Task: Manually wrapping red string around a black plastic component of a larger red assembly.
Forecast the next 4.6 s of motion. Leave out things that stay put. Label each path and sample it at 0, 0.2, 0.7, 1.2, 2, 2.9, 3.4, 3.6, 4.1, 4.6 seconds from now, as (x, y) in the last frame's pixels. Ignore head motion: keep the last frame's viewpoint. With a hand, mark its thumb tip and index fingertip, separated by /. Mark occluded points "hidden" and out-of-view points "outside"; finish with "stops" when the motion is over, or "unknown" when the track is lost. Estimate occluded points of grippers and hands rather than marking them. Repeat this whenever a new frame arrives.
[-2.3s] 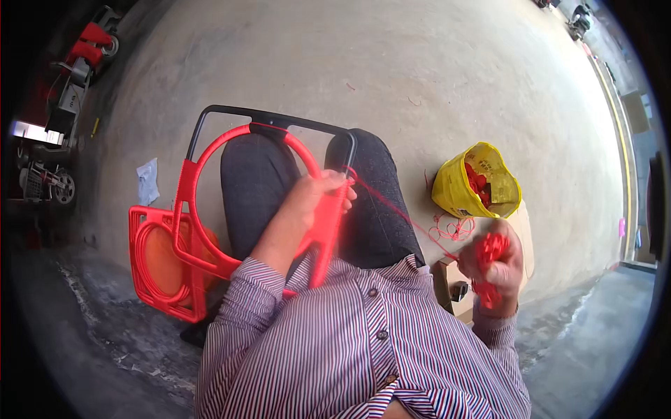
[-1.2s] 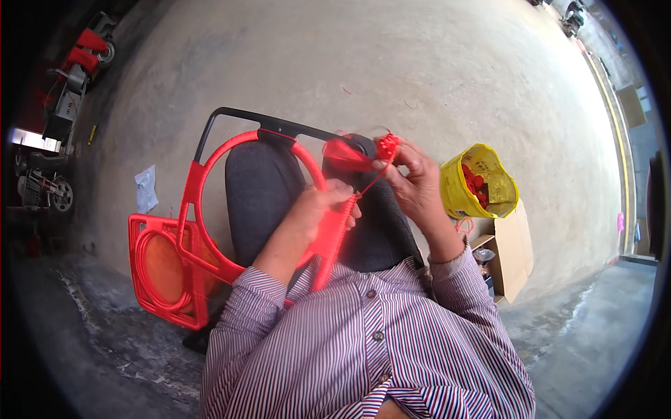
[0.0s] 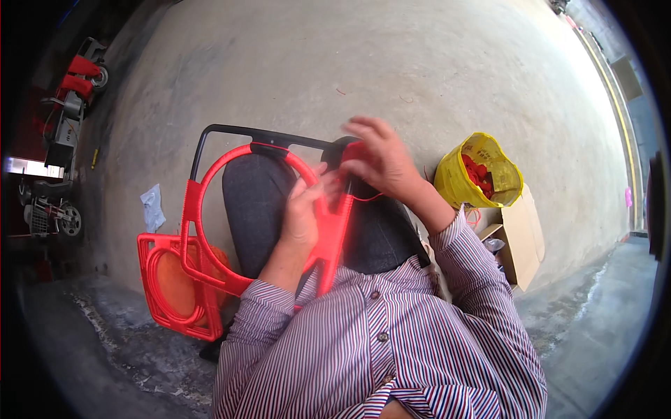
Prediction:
bundle of red string: (355, 155) (336, 149) (439, 209) (529, 197) (365, 155) (455, 197) (362, 157) (343, 147) (402, 205) (570, 250)
left hand: (319, 183)/(322, 164) (316, 181)/(332, 167) (345, 188)/(352, 194) (342, 184)/(345, 190) (350, 189)/(353, 197) (338, 184)/(344, 184) (321, 183)/(330, 166) (318, 179)/(345, 177) (347, 186)/(355, 194) (332, 178)/(335, 183)
right hand: (347, 164)/(345, 147) (365, 186)/(371, 164) (458, 217)/(459, 212) (548, 187)/(536, 163) (372, 153)/(370, 142) (462, 179)/(458, 175) (355, 159)/(360, 147) (373, 188)/(379, 171) (432, 202)/(436, 193) (599, 231)/(594, 220)

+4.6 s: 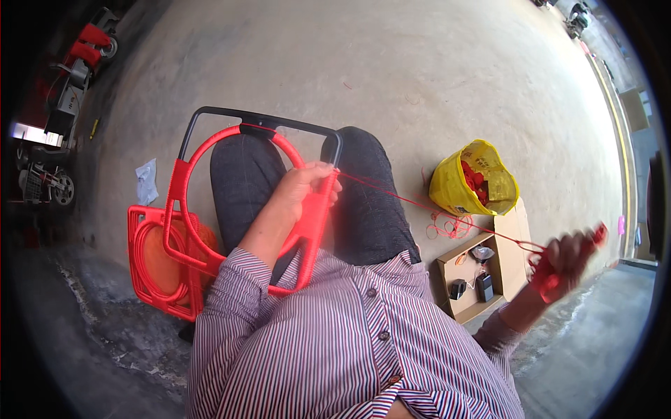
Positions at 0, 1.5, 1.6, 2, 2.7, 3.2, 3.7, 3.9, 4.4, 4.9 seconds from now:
red and black plastic frame with ring: (250, 199) (261, 193) (261, 193) (256, 198) (259, 196) (261, 195) (258, 198) (259, 194) stops
bundle of red string: (561, 264) (357, 141) (366, 139) (478, 230) (364, 137) (330, 146) (499, 251) (509, 219) (377, 193) (358, 211)
left hand: (329, 166)/(331, 171) (344, 177)/(346, 184) (345, 177)/(347, 184) (331, 168)/(334, 177) (316, 165)/(309, 145) (313, 162)/(338, 156) (331, 175)/(340, 169) (333, 173)/(343, 167) (328, 170)/(336, 167) (328, 169)/(323, 181)
right hand: (591, 248)/(587, 236) (349, 162)/(342, 152) (360, 156)/(354, 146) (482, 213)/(467, 199) (377, 154)/(381, 144) (361, 171)/(370, 152) (504, 249)/(504, 236) (501, 203)/(501, 182) (365, 201)/(364, 190) (359, 226)/(352, 216)

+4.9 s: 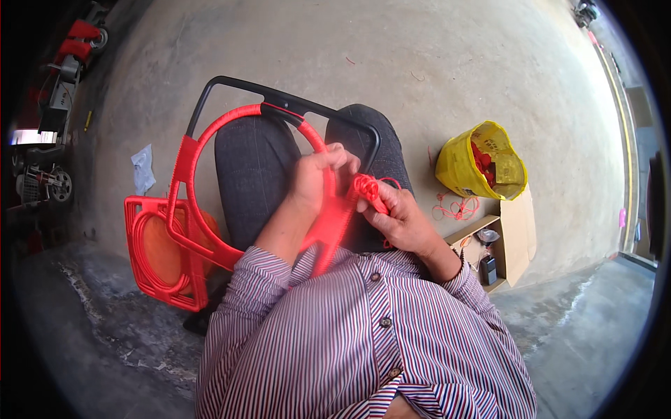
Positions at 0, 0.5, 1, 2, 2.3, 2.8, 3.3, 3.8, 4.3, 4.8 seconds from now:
red and black plastic frame with ring: (268, 180) (268, 180) (271, 182) (261, 185) (263, 182) (267, 181) (267, 180) (272, 177) (255, 185) (235, 193)
bundle of red string: (370, 195) (454, 167) (366, 153) (452, 230) (450, 177) (378, 115) (405, 157) (527, 253) (537, 204) (577, 216)
left hand: (338, 150)/(332, 163) (351, 152)/(357, 162) (359, 164)/(358, 172) (341, 146)/(346, 154) (348, 155)/(352, 158) (329, 147)/(341, 134) (349, 163)/(359, 158) (360, 172)/(361, 158) (334, 158)/(337, 152) (301, 150)/(304, 144)
right hand: (371, 211)/(364, 201) (454, 163)/(445, 154) (377, 149)/(373, 111) (456, 223)/(451, 225) (452, 161)/(444, 158) (387, 129)/(396, 108) (433, 164)/(429, 156) (557, 230)/(550, 228) (573, 187)/(565, 181) (593, 207)/(590, 201)

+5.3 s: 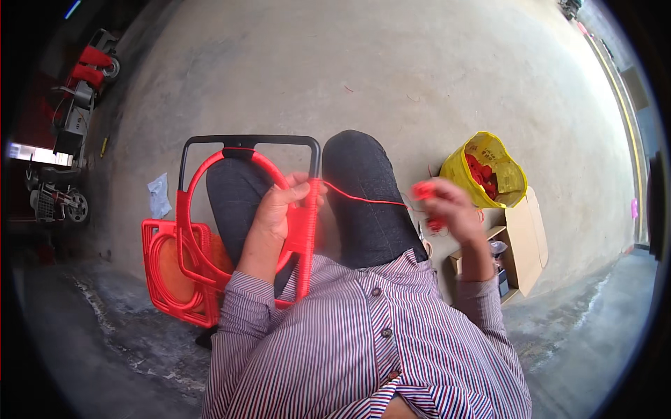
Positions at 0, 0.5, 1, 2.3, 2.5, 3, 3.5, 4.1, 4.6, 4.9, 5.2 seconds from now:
red and black plastic frame with ring: (248, 217) (264, 206) (261, 205) (260, 208) (262, 207) (262, 204) (267, 205) (265, 204) (264, 206) (263, 204) (269, 205)
bundle of red string: (429, 201) (334, 170) (401, 187) (417, 216) (424, 178) (361, 149) (365, 171) (486, 187) (413, 209) (464, 164) (378, 208)
left hand: (307, 184)/(312, 179) (325, 187)/(331, 163) (323, 183)/(336, 180) (324, 184)/(330, 178) (324, 183)/(334, 178) (314, 174)/(331, 164) (328, 177)/(347, 179) (339, 186)/(347, 181) (339, 189)/(342, 174) (330, 180)/(339, 178) (327, 177)/(343, 183)
right hand: (435, 205)/(429, 195) (337, 176)/(333, 141) (402, 188)/(404, 182) (405, 218)/(408, 226) (420, 180)/(420, 182) (360, 149)/(363, 136) (391, 184)/(394, 180) (481, 180)/(476, 169) (408, 220)/(410, 212) (454, 170)/(450, 160) (369, 184)/(361, 155)

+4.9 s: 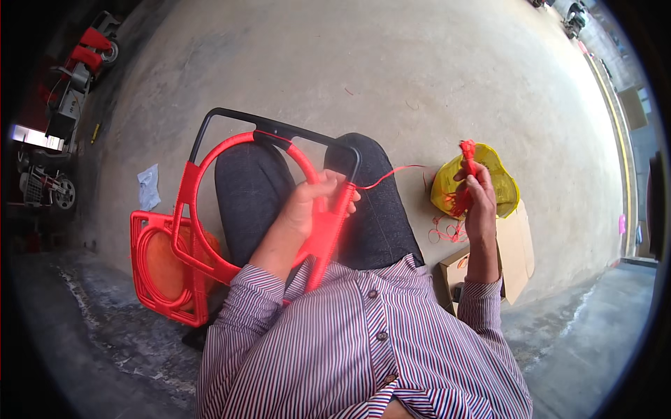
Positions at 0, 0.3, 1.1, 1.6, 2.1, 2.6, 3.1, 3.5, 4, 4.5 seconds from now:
bundle of red string: (465, 175) (379, 213) (387, 188) (471, 248) (443, 190) (349, 157) (374, 159) (382, 142) (412, 185) (469, 189)
left hand: (334, 182)/(342, 180) (331, 180)/(346, 186) (334, 181)/(347, 184) (317, 169)/(331, 168) (313, 171)/(327, 173) (317, 171)/(329, 154) (331, 171)/(356, 167) (335, 164)/(365, 170) (346, 174)/(363, 177) (349, 185)/(353, 179)
right hand: (455, 180)/(452, 170) (372, 188)/(365, 159) (402, 185)/(402, 181) (468, 236)/(467, 240) (448, 189)/(442, 187) (357, 157)/(356, 152) (387, 175)/(390, 171) (371, 179)/(373, 171) (438, 189)/(441, 190) (470, 178)/(470, 170)

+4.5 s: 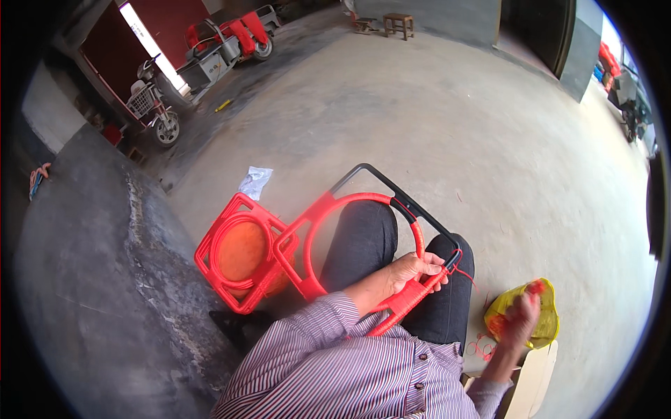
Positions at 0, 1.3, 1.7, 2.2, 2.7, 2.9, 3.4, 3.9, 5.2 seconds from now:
red and black plastic frame with ring: (364, 251) (368, 248) (368, 249) (353, 252) (379, 255) (377, 254) (371, 253) stops
bundle of red string: (521, 304) (450, 265) (454, 259) (524, 322) (459, 289) (461, 304) (492, 271) (455, 223) (437, 303)
left hand: (439, 268)/(442, 265) (429, 261)/(436, 261) (438, 269)/(445, 270) (422, 257)/(430, 253) (433, 266)/(441, 264) (430, 266)/(440, 260) (419, 245)/(427, 245) (416, 245)/(434, 247) (422, 254)/(433, 259)
right hand: (525, 295)/(528, 288) (449, 292)/(450, 270) (452, 255)/(451, 245) (544, 302)/(538, 306) (457, 280)/(452, 275) (454, 296)/(457, 305) (492, 271)/(489, 264) (465, 259)/(477, 247) (447, 307)/(446, 292)

